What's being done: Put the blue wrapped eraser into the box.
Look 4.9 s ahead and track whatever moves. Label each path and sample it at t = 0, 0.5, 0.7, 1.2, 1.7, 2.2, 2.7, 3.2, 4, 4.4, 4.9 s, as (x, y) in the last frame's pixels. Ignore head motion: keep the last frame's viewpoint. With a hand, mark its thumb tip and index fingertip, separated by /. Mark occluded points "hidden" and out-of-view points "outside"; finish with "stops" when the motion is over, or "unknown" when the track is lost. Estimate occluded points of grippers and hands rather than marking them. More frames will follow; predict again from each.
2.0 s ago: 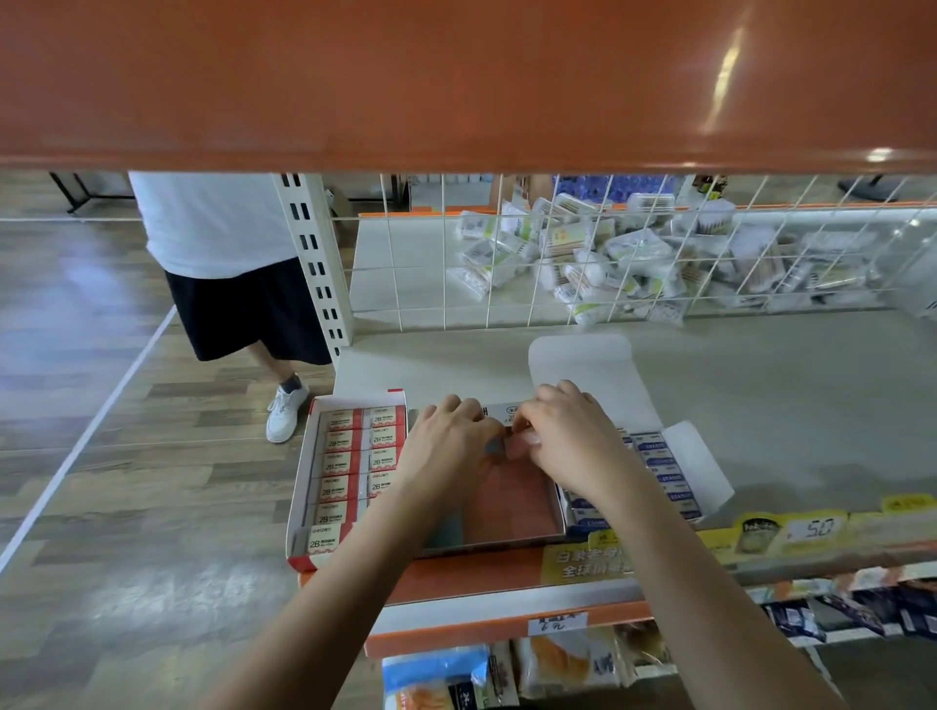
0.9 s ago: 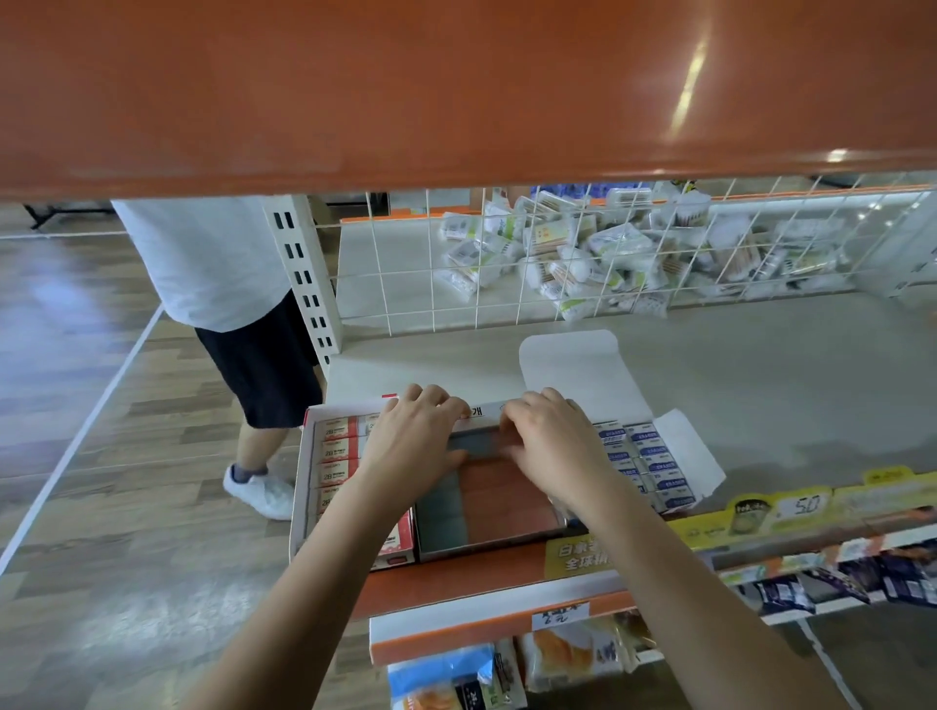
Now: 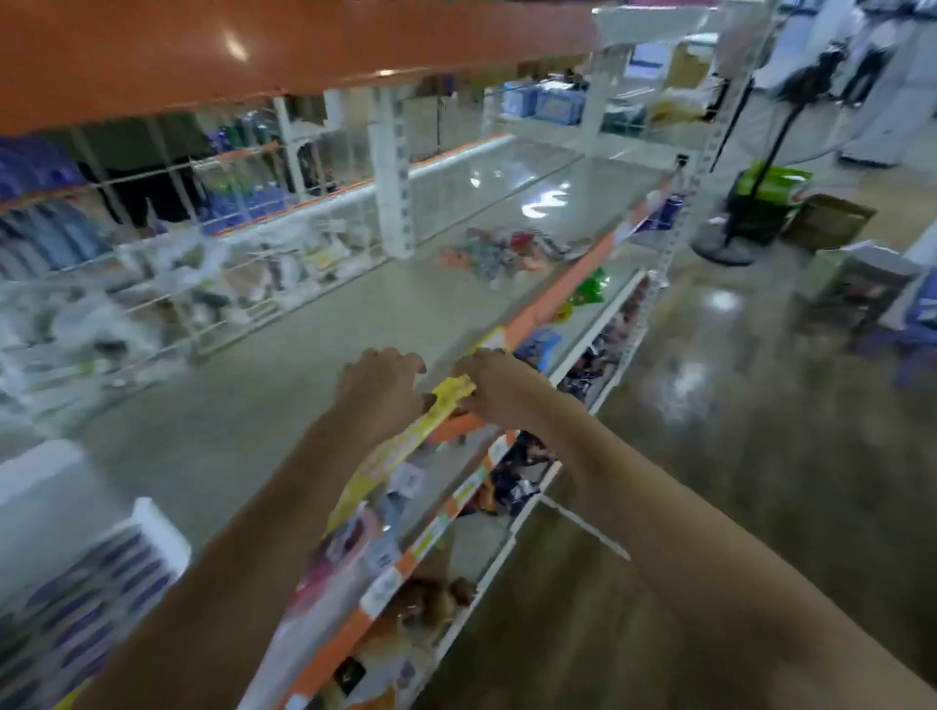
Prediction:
light blue eraser: hidden hidden hidden hidden (447, 277) (248, 539) outside outside outside outside outside
pink eraser: hidden hidden hidden (523, 264) (474, 280) (298, 456) outside outside outside outside outside
left hand: (438, 392)/(424, 362) (501, 295)/(493, 279) (484, 266)/(479, 253) (481, 264)/(475, 252) (445, 285)/(445, 275) (231, 568)/(235, 525) outside outside outside outside outside
right hand: (460, 396)/(457, 366) (540, 298)/(531, 277) (543, 264)/(536, 248) (531, 271)/(529, 265) (479, 291)/(466, 274) (304, 452)/(300, 468) outside outside outside outside outside

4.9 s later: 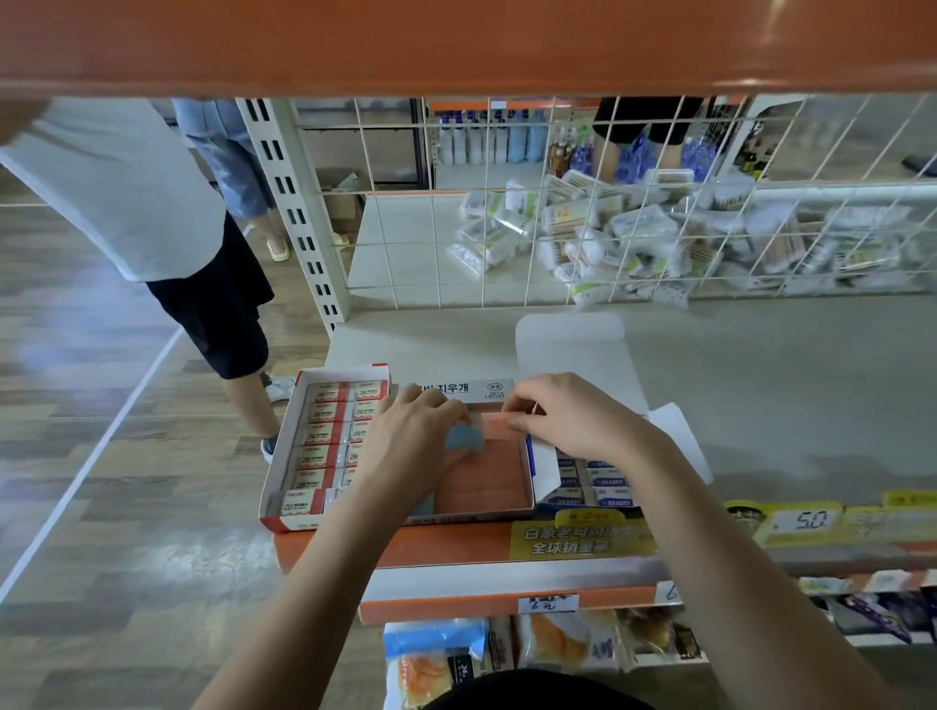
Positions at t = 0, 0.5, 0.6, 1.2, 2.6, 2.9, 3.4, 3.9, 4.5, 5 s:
left hand: (476, 444)/(466, 415) (456, 472)/(454, 444) (459, 471)/(455, 445) (495, 498)/(490, 485) (764, 401)/(755, 374) outside outside outside outside outside
right hand: (503, 413)/(500, 412) (495, 415)/(498, 415) (495, 417)/(497, 415) (495, 427)/(489, 417) (739, 405)/(740, 373) outside outside outside outside outside

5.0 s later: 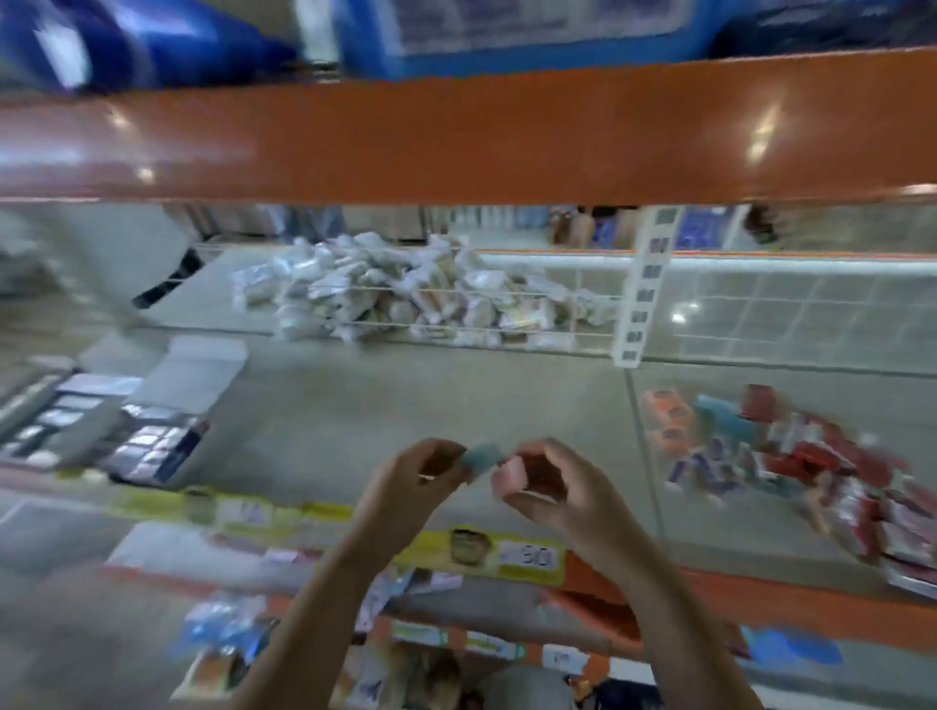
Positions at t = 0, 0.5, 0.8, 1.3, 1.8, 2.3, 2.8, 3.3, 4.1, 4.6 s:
light blue eraser: (479, 460) (71, 551) outside outside (23, 399) (38, 407) (38, 417) (49, 427) stops
pink eraser: (509, 477) (84, 550) (13, 506) (19, 407) (49, 420) (74, 433) (61, 433) (69, 435) stops
left hand: (465, 468)/(470, 463) (47, 558)/(54, 554) outside outside (14, 388)/(28, 388) (34, 396)/(39, 396) (31, 404)/(49, 402) (47, 406)/(67, 402) (48, 424)/(69, 405) (48, 424)/(75, 407)
right hand: (503, 498)/(505, 464) (85, 584)/(95, 537) (20, 531)/(25, 491) (26, 421)/(23, 398) (50, 424)/(59, 405) (82, 447)/(81, 430) (49, 437)/(76, 435) (90, 425)/(97, 403) (100, 410)/(132, 387) (96, 409)/(126, 382)

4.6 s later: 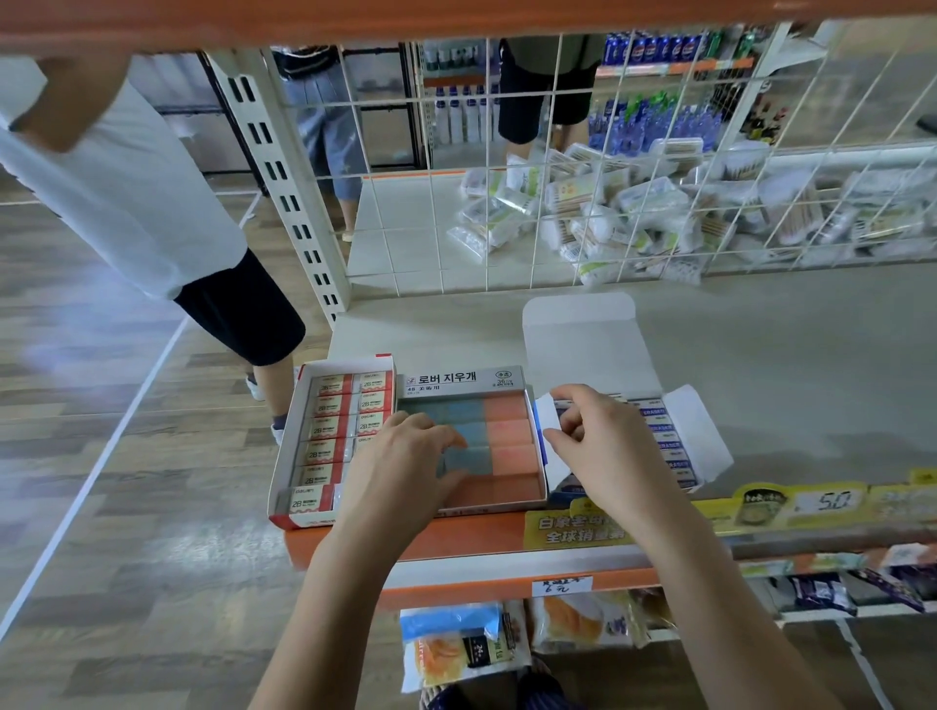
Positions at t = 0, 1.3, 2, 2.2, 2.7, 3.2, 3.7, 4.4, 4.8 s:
pink eraser: hidden hidden hidden outside outside outside (887, 431) (537, 443) (577, 374)
blue and white wrapped eraser: hidden hidden hidden hidden outside outside outside (650, 400) (652, 385)
left hand: (473, 451)/(472, 421) outside outside outside outside outside (857, 426)/(877, 424) (522, 433)/(529, 427) (559, 361)/(567, 354)
right hand: (542, 418)/(546, 374) outside outside outside outside outside outside (649, 401)/(630, 382) (649, 380)/(633, 366)

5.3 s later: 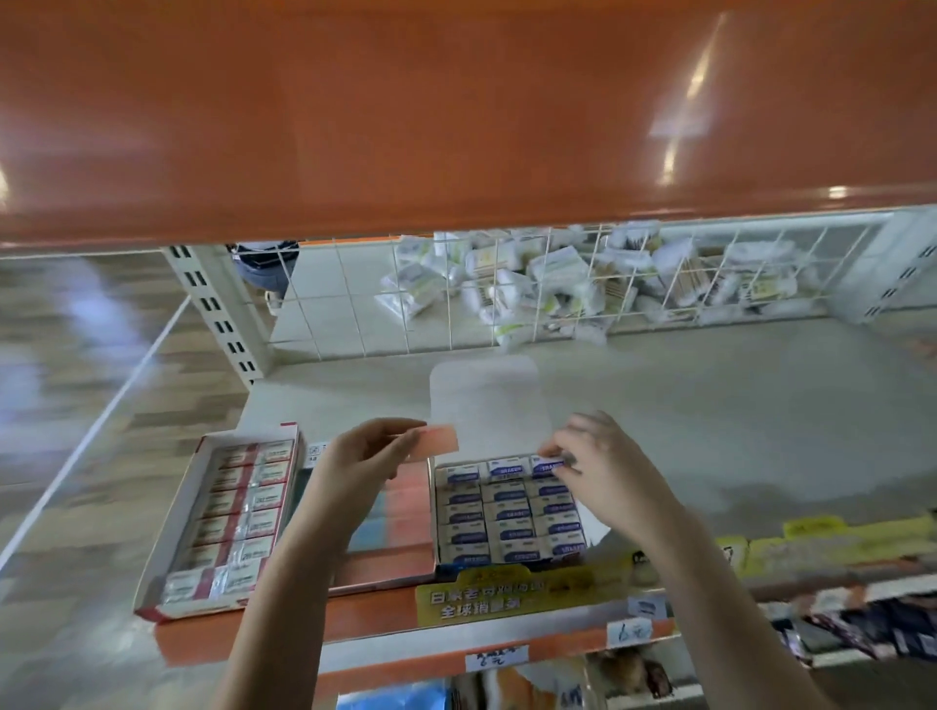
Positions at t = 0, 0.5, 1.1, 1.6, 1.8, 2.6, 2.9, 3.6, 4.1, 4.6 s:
pink eraser: (432, 441) (429, 446) (401, 476) (404, 551) (411, 561) stops
left hand: (414, 431)/(426, 422) (410, 436)/(424, 429) (389, 467)/(400, 460) (396, 539)/(391, 535) (405, 541)/(399, 540) (471, 432)/(467, 425) (754, 463)/(734, 431) outside outside outside
right hand: (551, 455)/(537, 442) (546, 459)/(535, 443) (532, 457)/(526, 437) (406, 508)/(433, 501) (414, 504)/(433, 497) (509, 450)/(513, 435) (768, 462)/(768, 436) outside outside outside

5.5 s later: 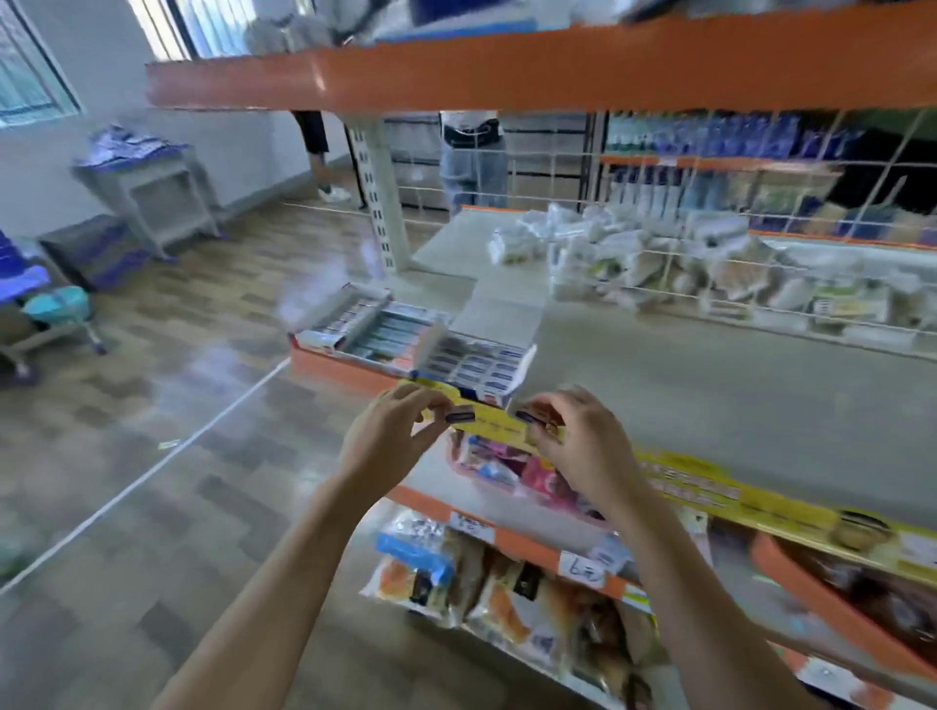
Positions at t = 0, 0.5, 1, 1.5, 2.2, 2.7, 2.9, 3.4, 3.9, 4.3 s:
blue and white wrapped eraser: (460, 416) (421, 348) (424, 329) (423, 324) (473, 344) hidden hidden hidden hidden hidden
blue and white wrapped eraser: (529, 416) (467, 338) (450, 335) (444, 335) (467, 341) (467, 341) (467, 341) hidden hidden hidden
left hand: (441, 423)/(446, 408) (408, 351)/(414, 339) (411, 330)/(419, 317) (413, 322)/(423, 314) (477, 338)/(488, 332) (477, 342)/(480, 338) (477, 341)/(482, 338) (624, 374)/(637, 363) outside outside
right hand: (535, 426)/(530, 404) (473, 345)/(472, 333) (459, 344)/(459, 335) (457, 346)/(461, 335) (528, 348)/(538, 337) (534, 358)/(541, 345) (528, 356)/(538, 345) (634, 405)/(662, 386) outside outside

